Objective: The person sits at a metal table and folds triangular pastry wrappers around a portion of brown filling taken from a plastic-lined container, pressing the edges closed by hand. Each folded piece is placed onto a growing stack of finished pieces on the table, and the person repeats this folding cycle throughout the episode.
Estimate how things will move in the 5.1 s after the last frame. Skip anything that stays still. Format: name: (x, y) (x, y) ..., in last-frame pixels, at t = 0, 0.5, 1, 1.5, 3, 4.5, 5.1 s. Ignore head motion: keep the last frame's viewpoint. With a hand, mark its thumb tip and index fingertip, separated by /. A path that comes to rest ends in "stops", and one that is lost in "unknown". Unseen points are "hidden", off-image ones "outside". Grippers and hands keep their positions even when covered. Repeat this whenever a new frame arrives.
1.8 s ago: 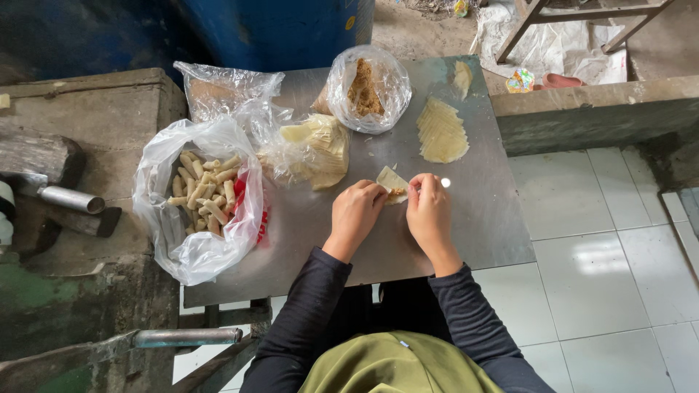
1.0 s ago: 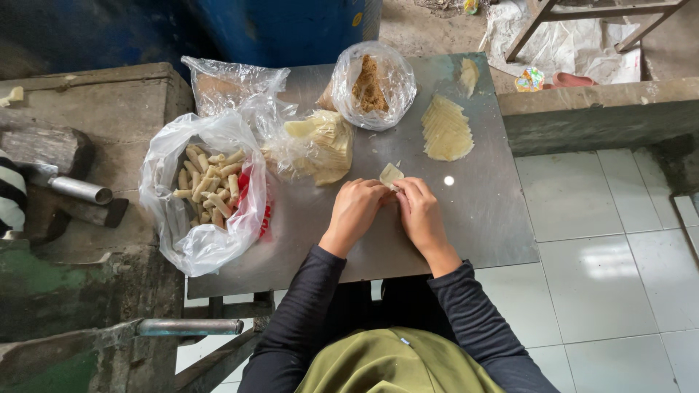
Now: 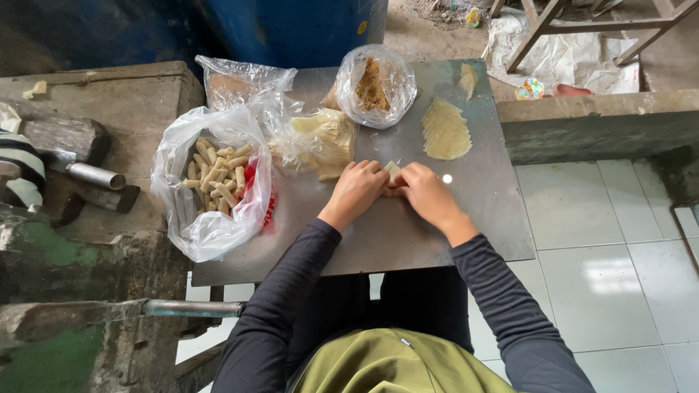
pale triangular pastry wrapper: (392, 175) (389, 173) (387, 171) (390, 152) hidden hidden hidden
pale triangular pastry wrapper: hidden hidden hidden hidden hidden (423, 146) (399, 165)
left hand: (387, 186)/(381, 184) (386, 175)/(385, 173) (381, 174)/(382, 173) (387, 139)/(378, 135) (426, 147)/(417, 142) (353, 210)/(348, 203) (351, 213)/(347, 206)
right hand: (397, 188)/(398, 181) (391, 173)/(395, 169) (397, 171)/(396, 170) (393, 141)/(400, 131) (439, 141)/(440, 138) (422, 159)/(426, 157) (419, 168)/(421, 164)

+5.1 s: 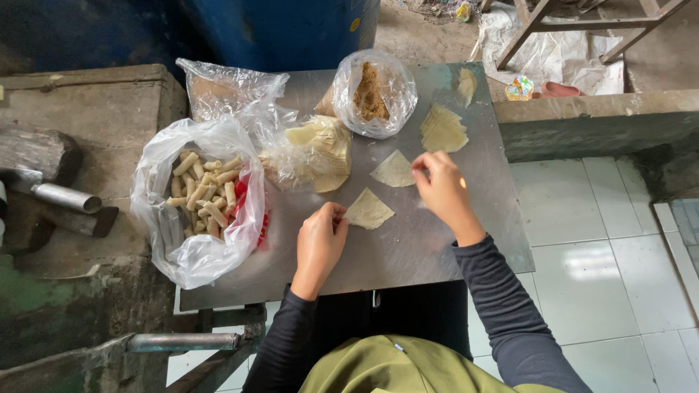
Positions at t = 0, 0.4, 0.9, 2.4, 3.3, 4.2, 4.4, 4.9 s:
small clear plastic spoon: hidden hidden hidden (383, 204) (403, 187) (372, 92) stops
left hand: (345, 220)/(340, 213) (348, 216)/(340, 211) (350, 218)/(341, 210) (347, 215)/(339, 204) (349, 210)/(350, 201) (364, 213)/(359, 203) (364, 213)/(360, 210) (356, 219)/(362, 216)
right hand: (414, 172)/(415, 168) (370, 114)/(367, 106) (365, 82)/(371, 80) (408, 202)/(397, 199) (433, 191)/(422, 186) (391, 207)/(396, 206) (380, 209)/(385, 204) (374, 217)/(367, 206)

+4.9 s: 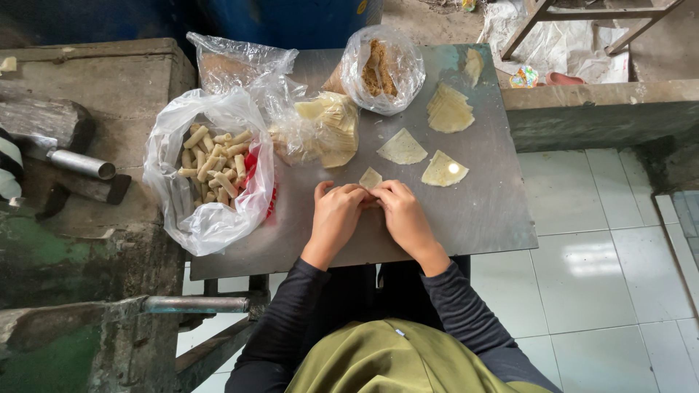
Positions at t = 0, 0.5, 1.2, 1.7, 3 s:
pale triangular pastry wrapper: (370, 183) (371, 186) (367, 175) (368, 171) (320, 146)
left hand: (361, 201)/(367, 198) (364, 182)/(361, 178) (364, 179)/(357, 174) (361, 173)/(356, 169) (316, 151)/(307, 150)
right hand: (378, 200)/(372, 189) (375, 181)/(377, 176) (372, 175)/(378, 171) (374, 171)/(380, 167) (387, 154)/(389, 153)

